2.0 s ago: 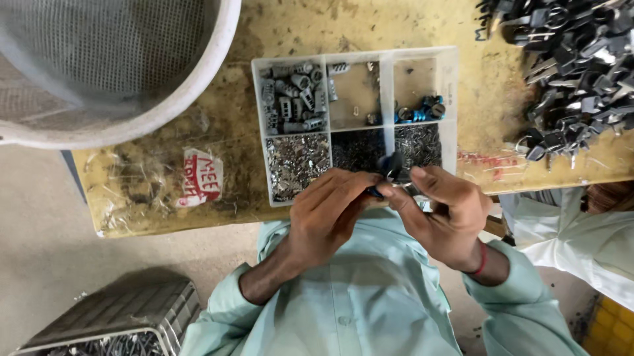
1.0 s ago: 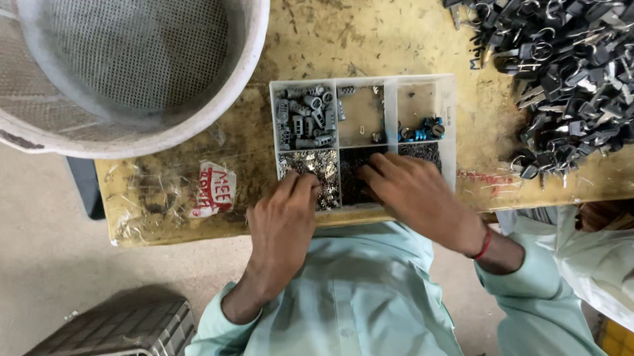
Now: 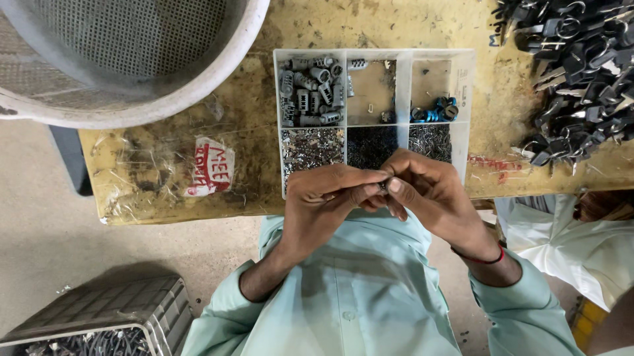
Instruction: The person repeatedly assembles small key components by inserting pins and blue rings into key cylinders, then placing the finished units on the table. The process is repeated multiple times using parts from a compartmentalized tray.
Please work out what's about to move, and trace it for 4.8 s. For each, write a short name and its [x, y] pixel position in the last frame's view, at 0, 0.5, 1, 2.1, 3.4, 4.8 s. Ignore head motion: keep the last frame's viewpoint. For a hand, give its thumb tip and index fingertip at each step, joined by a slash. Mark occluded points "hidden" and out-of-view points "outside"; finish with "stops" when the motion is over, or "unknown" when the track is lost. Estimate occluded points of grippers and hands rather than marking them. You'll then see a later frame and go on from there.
left hand: [372, 190]/[380, 172] [368, 185]/[374, 171] [375, 185]/[378, 173] [366, 164]/[366, 153] [374, 192]/[376, 188] [374, 180]/[375, 181]
right hand: [393, 182]/[382, 186] [394, 182]/[389, 169] [392, 183]/[390, 169] [407, 174]/[417, 167] [390, 192]/[388, 184] [397, 181]/[388, 158]

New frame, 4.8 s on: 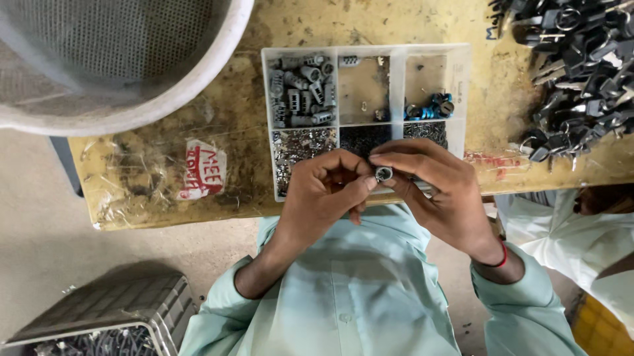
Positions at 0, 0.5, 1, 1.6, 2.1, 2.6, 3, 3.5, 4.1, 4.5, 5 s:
grey slotted lock cylinder: [383, 174] [381, 186] [384, 190] [384, 197] [372, 186] [379, 187] [384, 188] [377, 194] [378, 177] [381, 179] [384, 191]
blue lock cap: hidden hidden hidden hidden hidden [425, 111] [391, 183] [385, 190] [385, 178] [387, 180] [389, 193]
black-headed keys on a ring: hidden hidden hidden hidden hidden hidden hidden hidden hidden [506, 144] [443, 198]
left hand: [367, 181]/[369, 181] [371, 187]/[364, 189] [375, 192]/[364, 193] [372, 199]/[366, 197] [375, 198]/[373, 185] [369, 197]/[378, 188] [379, 205]/[381, 197] [380, 203]/[381, 176] [383, 188]/[387, 166] [385, 188]/[395, 167] [378, 201]/[393, 178]
right hand: [391, 181]/[382, 157] [404, 188]/[381, 175] [406, 192]/[388, 180] [396, 200]/[391, 189] [390, 191]/[389, 166] [430, 121]/[419, 113] [411, 182]/[407, 178] [386, 192]/[386, 169] [545, 55]/[551, 48] [511, 158]/[513, 149] [426, 190]/[438, 172]

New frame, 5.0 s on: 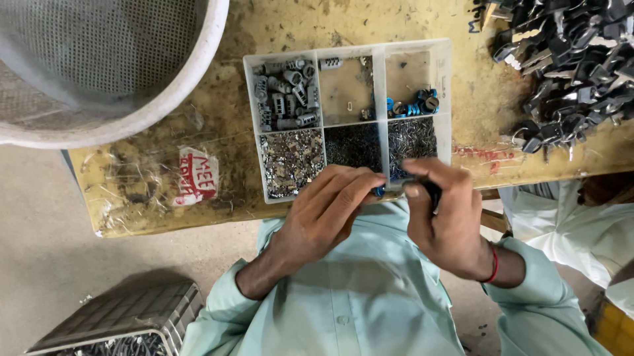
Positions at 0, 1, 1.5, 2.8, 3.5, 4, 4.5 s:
grey slotted lock cylinder: [373, 189] [468, 95] stops
blue lock cap: [378, 190] [473, 107] stops
black-headed keys on a ring: [428, 192] [481, 127] stops
left hand: [365, 198]/[376, 174] [298, 177]/[292, 173] [329, 179]/[332, 165] [357, 182]/[357, 173] [373, 188]/[374, 180] [378, 189]/[385, 184] [372, 175]/[376, 172]
right hand: [413, 185]/[422, 166] [364, 171]/[364, 160] [367, 166]/[364, 158] [411, 159]/[416, 149] [410, 172]/[413, 160] [398, 198]/[396, 186] [432, 158]/[435, 148]

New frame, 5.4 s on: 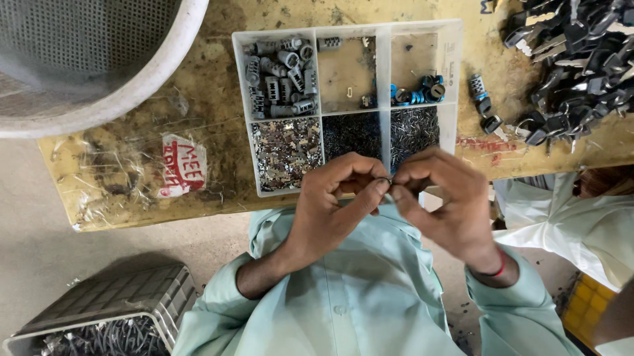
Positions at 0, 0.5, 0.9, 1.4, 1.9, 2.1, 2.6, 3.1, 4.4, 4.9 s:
grey slotted lock cylinder: [329, 44] [329, 44] [329, 44] [340, 65] [352, 86] [360, 168] [371, 179] [373, 175] [374, 200] [371, 187]
blue lock cap: hidden hidden hidden hidden hidden hidden hidden hidden [382, 200] [379, 186]
left hand: [379, 185]/[382, 178] [374, 187]/[377, 179] [364, 194]/[367, 189] [347, 180]/[350, 178] [345, 176]/[350, 173] [353, 177]/[353, 175] [360, 184]/[352, 186] [372, 203]/[361, 180] [377, 210]/[385, 184] [374, 193]/[378, 171]
right hand: [402, 186]/[408, 177] [391, 185]/[404, 178] [389, 185]/[383, 186] [343, 55]/[344, 48] [362, 97]/[350, 78] [377, 164]/[371, 146] [391, 175]/[372, 160] [383, 184]/[374, 165] [387, 198]/[396, 170] [497, 130]/[518, 109]

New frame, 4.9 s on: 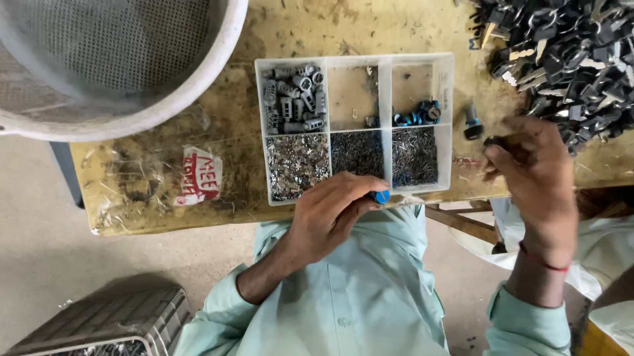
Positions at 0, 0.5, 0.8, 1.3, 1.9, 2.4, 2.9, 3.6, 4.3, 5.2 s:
grey slotted lock cylinder: [471, 114] [369, 159] hidden hidden hidden hidden hidden hidden hidden hidden
blue lock cap: [474, 127] [373, 170] hidden hidden hidden hidden hidden hidden hidden hidden
black-headed keys on a ring: [492, 144] [385, 187] [402, 204] hidden hidden hidden hidden hidden hidden hidden
blue lock cap: [381, 197] [373, 197] [394, 205] hidden hidden hidden hidden hidden hidden hidden
left hand: [377, 204]/[381, 183] [368, 204]/[368, 185] [373, 218]/[371, 210] [306, 178]/[300, 177] [303, 175]/[296, 167] [303, 180]/[297, 176] [315, 182]/[313, 170] [358, 200]/[356, 189] [361, 215]/[367, 209] [374, 199]/[373, 192]
right hand: [489, 150]/[506, 132] [380, 231]/[403, 191] [402, 213]/[400, 161] [368, 180]/[363, 163] [373, 171]/[372, 160] [381, 163]/[382, 159] [386, 170]/[383, 170] [376, 194]/[380, 184] [376, 209]/[387, 177] [408, 186]/[415, 173]

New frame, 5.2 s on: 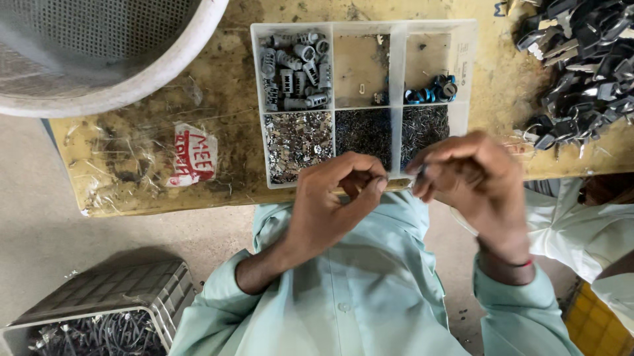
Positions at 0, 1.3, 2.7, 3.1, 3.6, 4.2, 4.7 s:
grey slotted lock cylinder: hidden hidden [364, 162] [366, 176] [367, 172] [367, 181] [380, 175]
blue lock cap: hidden hidden hidden hidden hidden [445, 87] [390, 176]
left hand: [381, 183]/[379, 176] [368, 191]/[371, 188] [351, 169]/[346, 172] [354, 179]/[347, 184] [361, 181]/[361, 165] [356, 183]/[360, 177] [369, 193]/[374, 183]
right hand: [418, 170]/[427, 156] [383, 183]/[384, 180] [378, 163]/[359, 147] [389, 173]/[365, 164] [388, 173]/[385, 152] [433, 106]/[423, 95] [406, 174]/[395, 163]

